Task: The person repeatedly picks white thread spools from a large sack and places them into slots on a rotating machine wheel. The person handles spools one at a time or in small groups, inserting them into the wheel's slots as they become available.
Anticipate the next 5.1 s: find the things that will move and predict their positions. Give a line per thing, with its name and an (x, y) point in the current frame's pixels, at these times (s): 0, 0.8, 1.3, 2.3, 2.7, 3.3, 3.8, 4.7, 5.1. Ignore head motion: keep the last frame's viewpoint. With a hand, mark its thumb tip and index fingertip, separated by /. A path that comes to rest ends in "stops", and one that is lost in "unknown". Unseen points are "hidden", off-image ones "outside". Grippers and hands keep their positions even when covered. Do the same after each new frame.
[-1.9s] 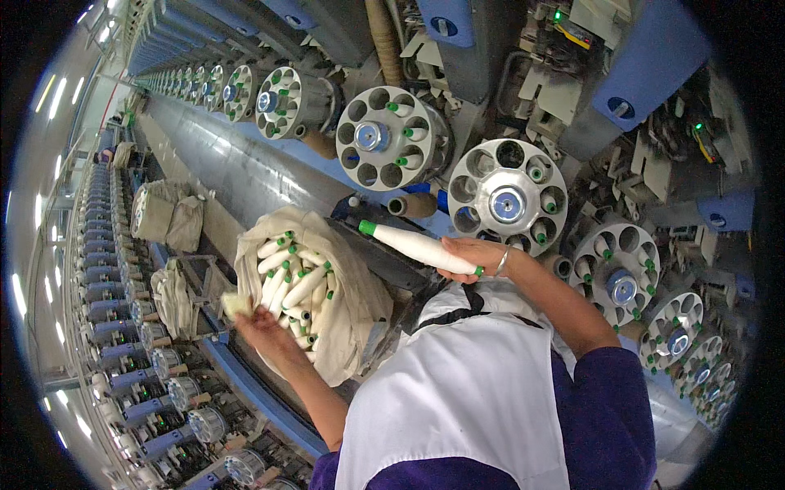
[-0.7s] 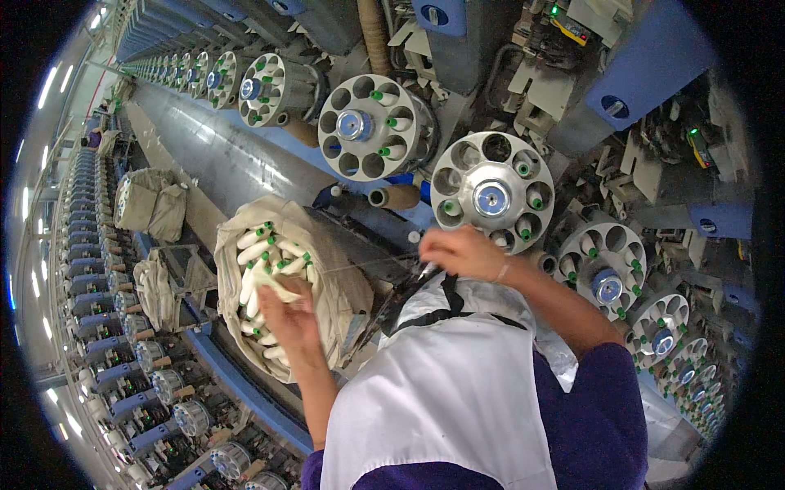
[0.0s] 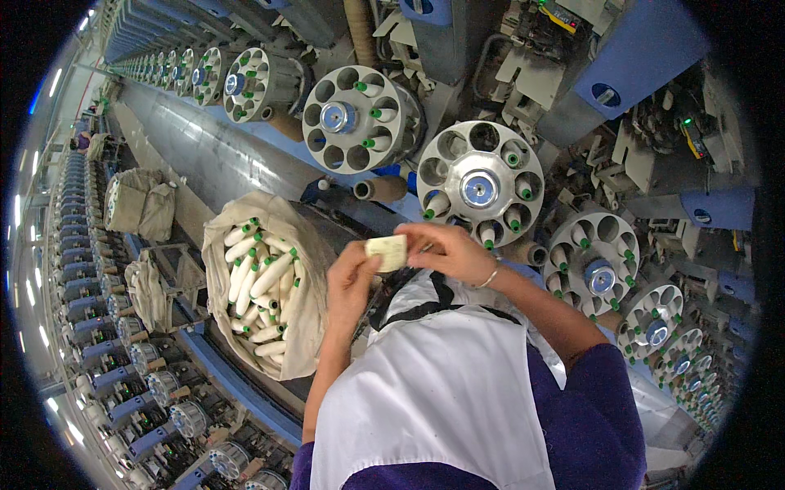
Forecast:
bunch of white thread spools: hidden hidden hidden (260, 273) (243, 273) (242, 195) (334, 161) (393, 149) (408, 166)
left hand: (378, 259)/(380, 257) (366, 286)/(368, 285) (297, 265)/(292, 251) (268, 290)/(267, 278) (253, 266)/(246, 254) (189, 171)/(191, 166) (298, 110)/(303, 107) (388, 108)/(383, 103) (409, 128)/(406, 122)
right hand: (409, 259)/(401, 237) (440, 275)/(432, 272) (439, 300)/(430, 300) (322, 305)/(321, 297) (288, 270)/(291, 250) (332, 205)/(336, 216) (464, 162)/(447, 172) (505, 179)/(488, 185) (507, 187)/(490, 193)

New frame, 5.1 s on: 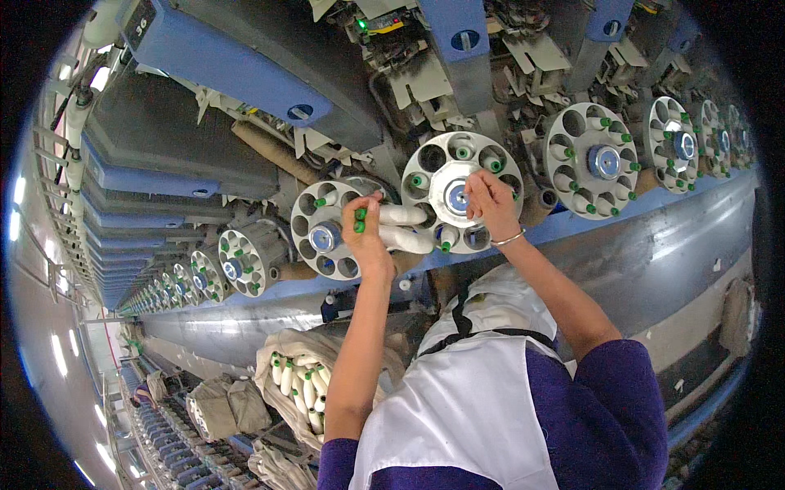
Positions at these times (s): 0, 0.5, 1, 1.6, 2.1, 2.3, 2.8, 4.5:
large beige sack of spools on a cart: (316, 382) (316, 382) (316, 382) (316, 382) (316, 382) (316, 382) (306, 400) (278, 389)
bunch of white thread spools: (395, 228) (478, 234) hidden hidden hidden hidden hidden hidden
left hand: (372, 202)/(367, 200) (489, 231)/(483, 230) (414, 233)/(405, 211) (417, 304)/(419, 291) (431, 329)/(430, 318) (435, 326)/(431, 316) (339, 393)/(326, 385) (274, 390)/(257, 390)
right hand: (472, 176)/(466, 192) (488, 161)/(485, 176) (466, 194)/(463, 187) (484, 220)/(477, 218) (523, 159)/(511, 144) (509, 134)/(502, 124) (346, 329)/(338, 337) (231, 426)/(230, 430)

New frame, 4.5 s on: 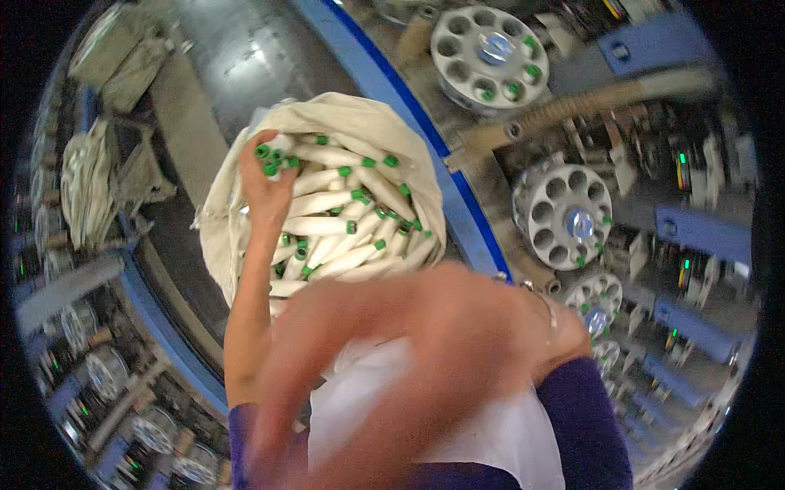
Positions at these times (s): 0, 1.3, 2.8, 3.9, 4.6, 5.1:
bunch of white thread spools: (277, 153) (286, 204) (375, 231) (604, 247) (626, 231) (627, 282)
white thread spool with green tips: hidden hidden (455, 143) (618, 228) (616, 208) (633, 250)
left hand: (293, 165)/(274, 134) (359, 217)/(364, 198) (381, 249)/(370, 232) (632, 253)/(600, 224) (672, 265)/(635, 208) (646, 317)/(622, 273)
right hand: (382, 323)/(321, 308) (316, 160)/(287, 156) (463, 149)/(439, 146) (602, 243)/(610, 225) (620, 241)/(610, 217) (625, 245)/(598, 255)

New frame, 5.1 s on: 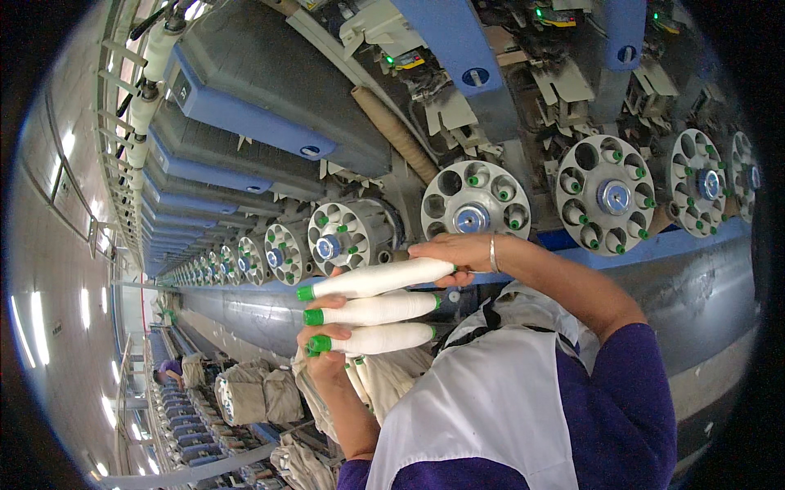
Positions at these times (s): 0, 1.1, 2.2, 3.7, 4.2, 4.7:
bunch of white thread spools: (372, 318) (384, 322) (382, 305) (380, 333) (379, 323) (386, 322)
white thread spool with green tips: (378, 278) (385, 281) (381, 281) (410, 270) (419, 258) (423, 232)
left hand: (329, 361)/(346, 336) (338, 344)/(351, 326) (334, 309)/(343, 299) (345, 328)/(350, 317) (324, 320)/(334, 311) (343, 324)/(346, 313)
right hand: (409, 250)/(418, 280) (423, 265)/(425, 260) (455, 234)/(456, 222) (438, 240)/(431, 266) (435, 269)/(419, 250) (418, 242)/(419, 225)

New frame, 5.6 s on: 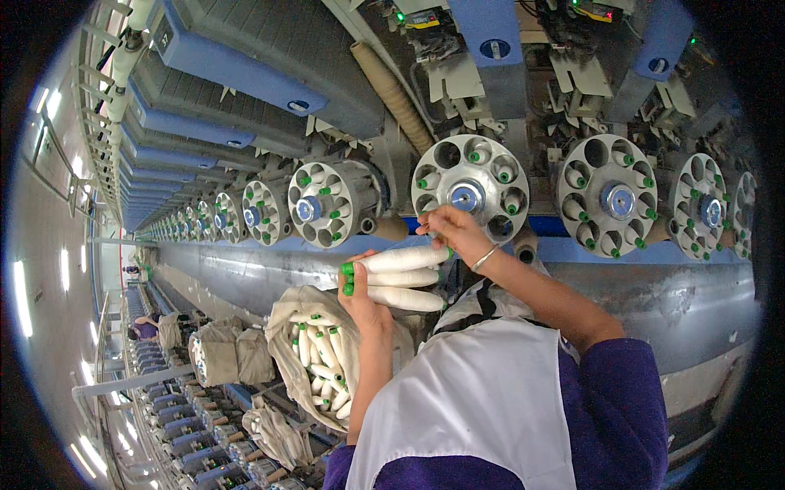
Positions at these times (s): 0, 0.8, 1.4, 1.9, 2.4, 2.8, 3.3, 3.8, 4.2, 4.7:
bunch of white thread spools: (395, 277) (403, 265) (400, 268) (346, 290) (370, 293) (390, 291) (468, 247) (385, 289) (372, 285) (399, 273)
white thread spool with green tips: hidden hidden (407, 256) (426, 248) (373, 259) (391, 253) (499, 229) (499, 229) (499, 229) hidden
left hand: (358, 264)/(361, 257) (368, 231)/(380, 234) (352, 237)/(366, 240) (304, 259)/(303, 251) (324, 260)/(333, 255) (348, 254)/(355, 253) (485, 243)/(483, 226) (324, 277)/(332, 263) (306, 287)/(316, 279) (335, 266)/(346, 262)
right hand: (429, 218)/(430, 226) (454, 186)/(454, 183) (433, 275)/(424, 233) (432, 242)/(430, 253) (428, 264)/(438, 272) (455, 206)/(456, 224) (492, 161)/(494, 176) (420, 263)/(410, 239) (438, 256)/(448, 263) (453, 223)/(442, 226)

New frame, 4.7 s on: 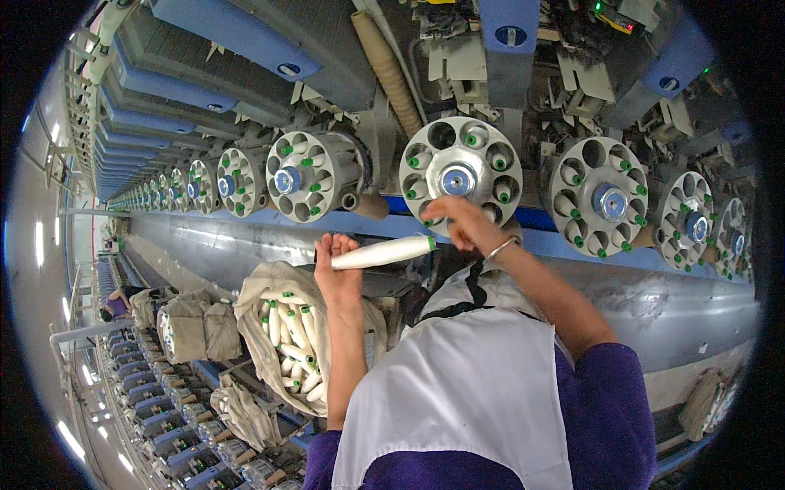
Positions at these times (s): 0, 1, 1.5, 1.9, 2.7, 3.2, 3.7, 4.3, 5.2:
large beige sack of spools on a cart: (304, 334) (304, 334) (304, 334) (300, 331) (284, 336) stops
bunch of white thread spools: (380, 254) (436, 233) hidden hidden hidden hidden hidden hidden hidden
bunch of white thread spools: hidden hidden hidden hidden (279, 328) (268, 339) (269, 337) (241, 346) (241, 254)
white thread spool with green tips: hidden hidden hidden hidden hidden (305, 282) (315, 312) (292, 251) (241, 235)
left hand: (313, 243)/(326, 239) (433, 217)/(433, 212) (421, 254)/(417, 244) (302, 350)/(293, 346) (287, 309)/(272, 297) (272, 314)/(268, 308) (275, 314)/(272, 311) (255, 331)/(250, 320) (214, 253)/(222, 249)
right hand: (443, 206)/(431, 208) (499, 256)/(505, 268) (479, 163)/(479, 157) (399, 200)/(396, 198) (309, 309)/(304, 310) (325, 289)/(314, 286) (315, 309)/(314, 313) (285, 260)/(295, 245) (292, 203)/(300, 213)

